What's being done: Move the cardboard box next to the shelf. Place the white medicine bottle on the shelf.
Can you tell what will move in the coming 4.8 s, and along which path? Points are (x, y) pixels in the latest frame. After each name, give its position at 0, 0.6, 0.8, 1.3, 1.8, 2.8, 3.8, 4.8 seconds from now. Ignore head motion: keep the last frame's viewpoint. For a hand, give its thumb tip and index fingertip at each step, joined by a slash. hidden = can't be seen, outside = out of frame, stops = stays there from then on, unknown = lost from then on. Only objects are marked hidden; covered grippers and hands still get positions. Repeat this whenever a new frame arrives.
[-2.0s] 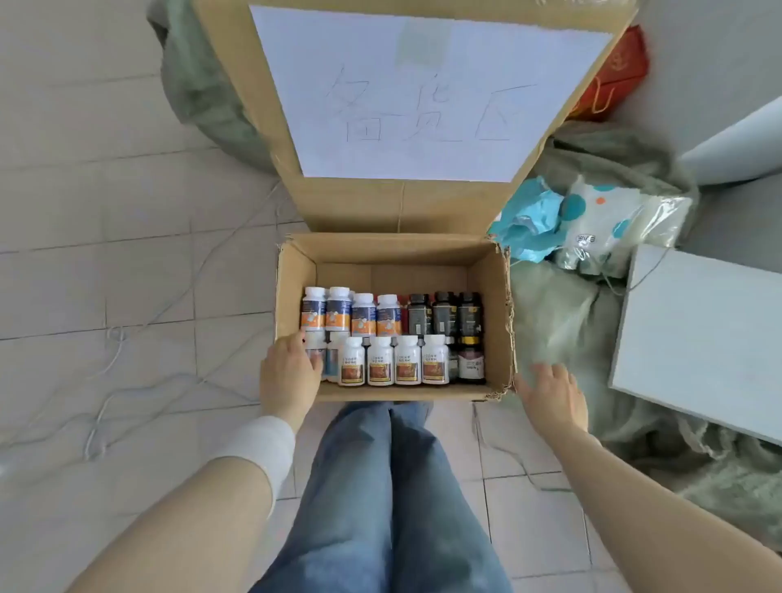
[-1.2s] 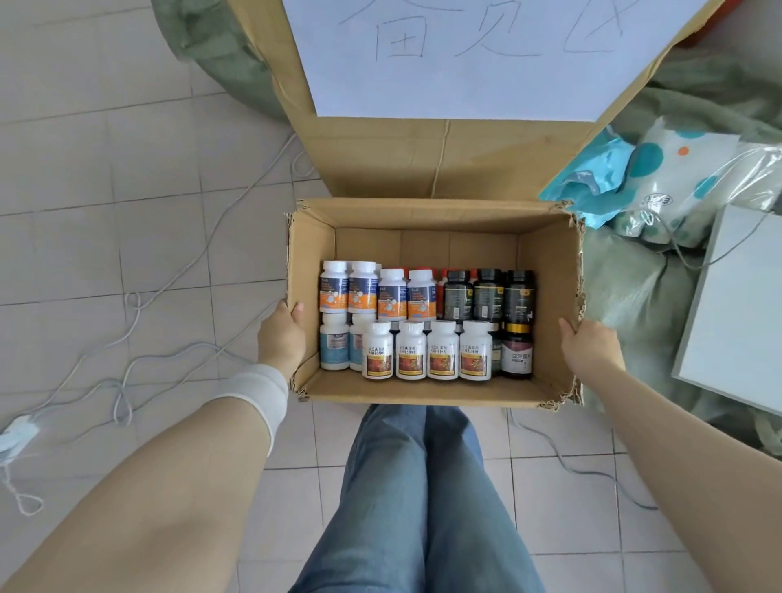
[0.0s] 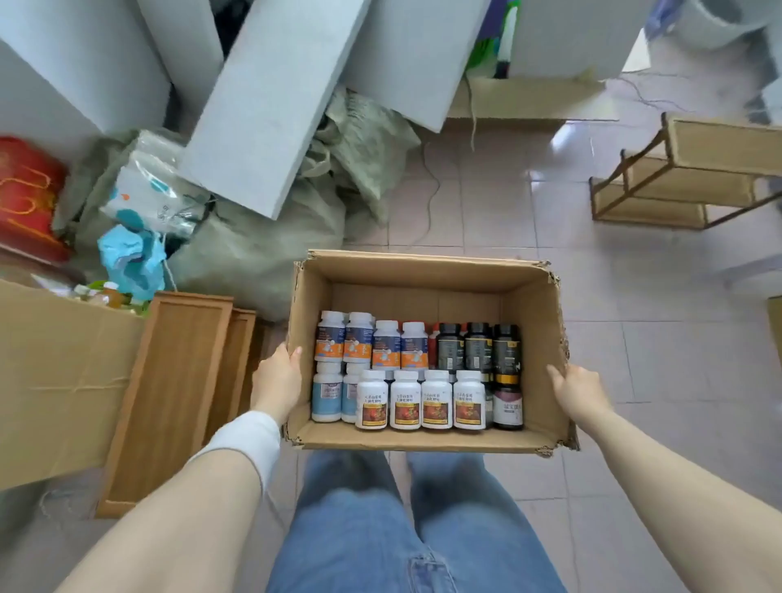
open cardboard box: (428, 351) (676, 302) (729, 261) outside outside outside outside outside
white bottle with brown label: (436, 400) (436, 400) (436, 400) (436, 400) (436, 400) (436, 400) outside outside
white bottle with brown label: (469, 401) (469, 401) (469, 401) (469, 401) (469, 401) (469, 401) outside outside
left hand: (297, 343)/(290, 347) (565, 246)/(545, 254) (626, 201)/(605, 212) (746, 119)/(721, 131) outside/(779, 86) (744, 89)/(727, 104) outside outside
right hand: (552, 365)/(563, 375) outside/(781, 386) outside outside outside outside outside outside

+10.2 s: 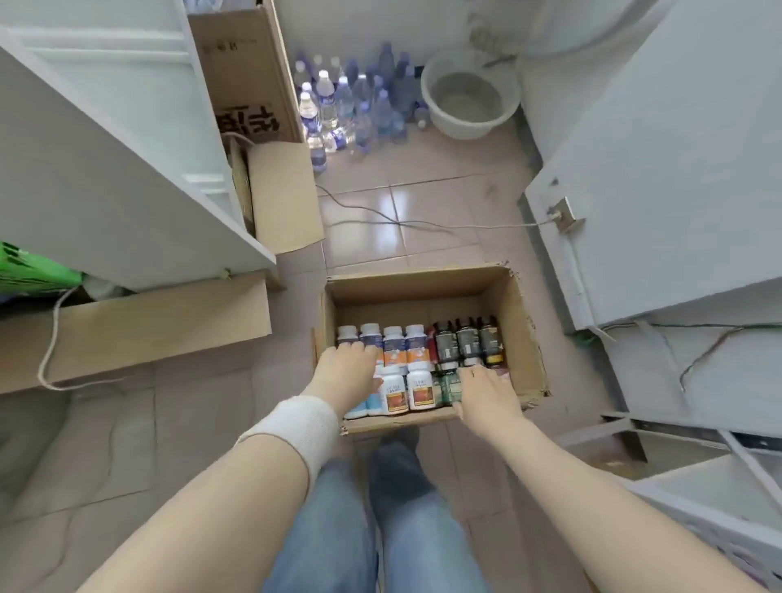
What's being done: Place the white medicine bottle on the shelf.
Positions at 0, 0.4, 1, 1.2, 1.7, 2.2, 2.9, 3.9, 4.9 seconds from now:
white bottle with brown label: (393, 390) (393, 390) (397, 388) (402, 379) (462, 401) outside hidden hidden hidden
white bottle with brown label: (420, 386) (420, 386) (424, 386) (441, 381) (532, 461) outside hidden hidden hidden
left hand: (382, 372)/(373, 347) (398, 359)/(379, 360) (401, 374)/(386, 370) (405, 367)/(393, 361) (481, 379)/(475, 366) outside unknown
right hand: (456, 396)/(461, 370) (419, 384)/(442, 374) (414, 394)/(429, 390) (430, 388)/(445, 383) (510, 466)/(529, 451) outside unknown

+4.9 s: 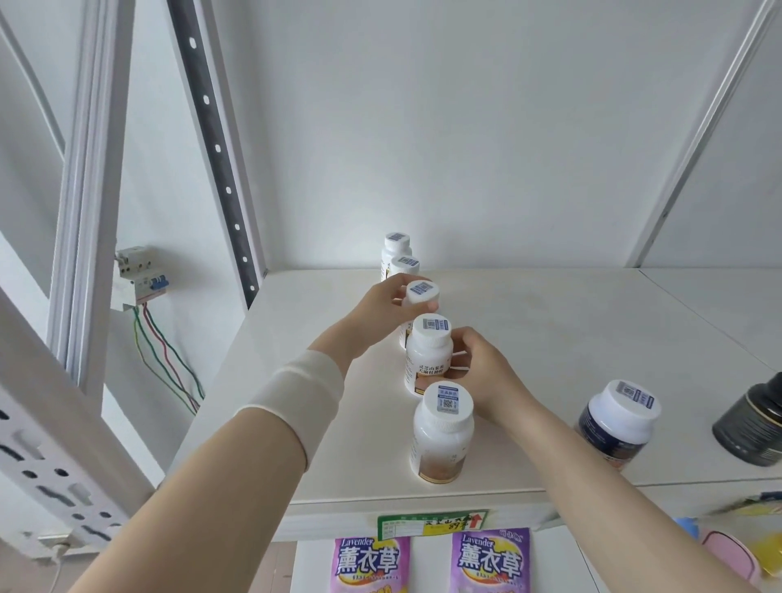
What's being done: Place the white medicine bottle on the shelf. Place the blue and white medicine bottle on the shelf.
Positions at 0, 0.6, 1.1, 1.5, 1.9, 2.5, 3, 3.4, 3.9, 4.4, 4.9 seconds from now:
left hand: (435, 304)/(432, 285) (418, 274)/(402, 250) (302, 417)/(285, 334) outside unknown
right hand: (411, 384)/(433, 342) (425, 348)/(445, 313) (410, 439)/(414, 353) outside outside outside outside outside outside outside unknown

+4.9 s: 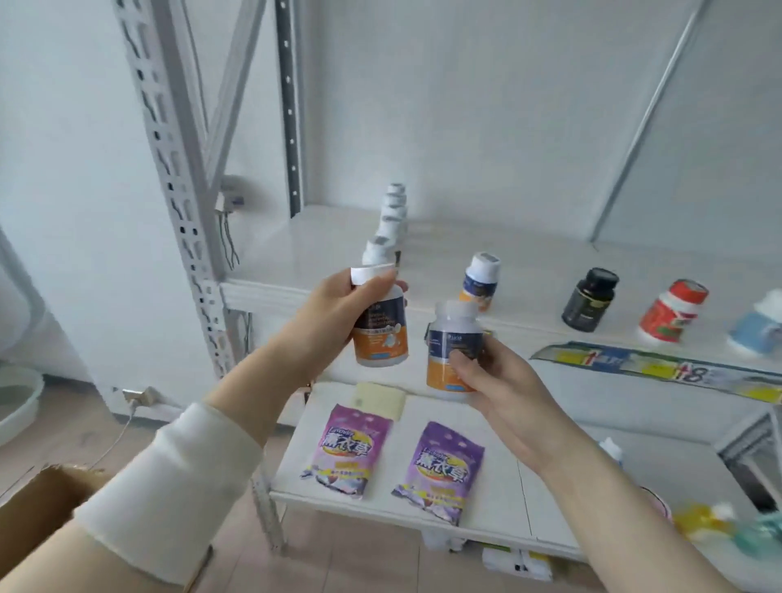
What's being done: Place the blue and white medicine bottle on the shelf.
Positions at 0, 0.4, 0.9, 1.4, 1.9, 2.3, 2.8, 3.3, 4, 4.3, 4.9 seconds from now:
white bottle with blue-orange label: (379, 317) (500, 216) (468, 189) (461, 208) stops
white bottle with blue-orange label: (453, 347) (579, 240) (497, 201) (470, 226) (467, 226) (469, 215) stops
left hand: (390, 274)/(406, 285) (519, 181)/(524, 188) (482, 179)/(481, 172) (470, 204)/(466, 198) (473, 207)/(466, 200) (457, 175)/(452, 157) (340, 185)/(337, 153) outside outside outside outside
right hand: (450, 346)/(435, 331) (568, 249)/(566, 231) (487, 208)/(494, 193) (460, 231)/(472, 217) (455, 232)/(469, 217) (473, 205)/(493, 185) (394, 207)/(403, 179) outside outside outside outside

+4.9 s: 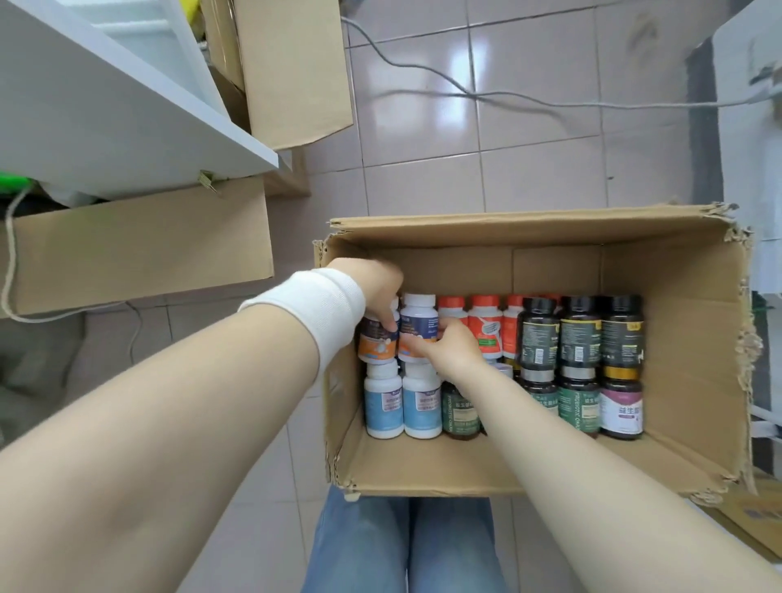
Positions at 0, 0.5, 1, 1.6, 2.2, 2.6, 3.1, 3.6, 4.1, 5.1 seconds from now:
white bottle with blue-orange label: (379, 333) (468, 381) hidden hidden hidden hidden hidden hidden hidden hidden
white bottle with blue-orange label: (418, 326) (579, 400) hidden hidden hidden hidden hidden hidden hidden hidden
left hand: (394, 330)/(381, 295) (492, 360)/(490, 299) unknown
right hand: (403, 337)/(414, 335) (560, 424)/(570, 391) unknown

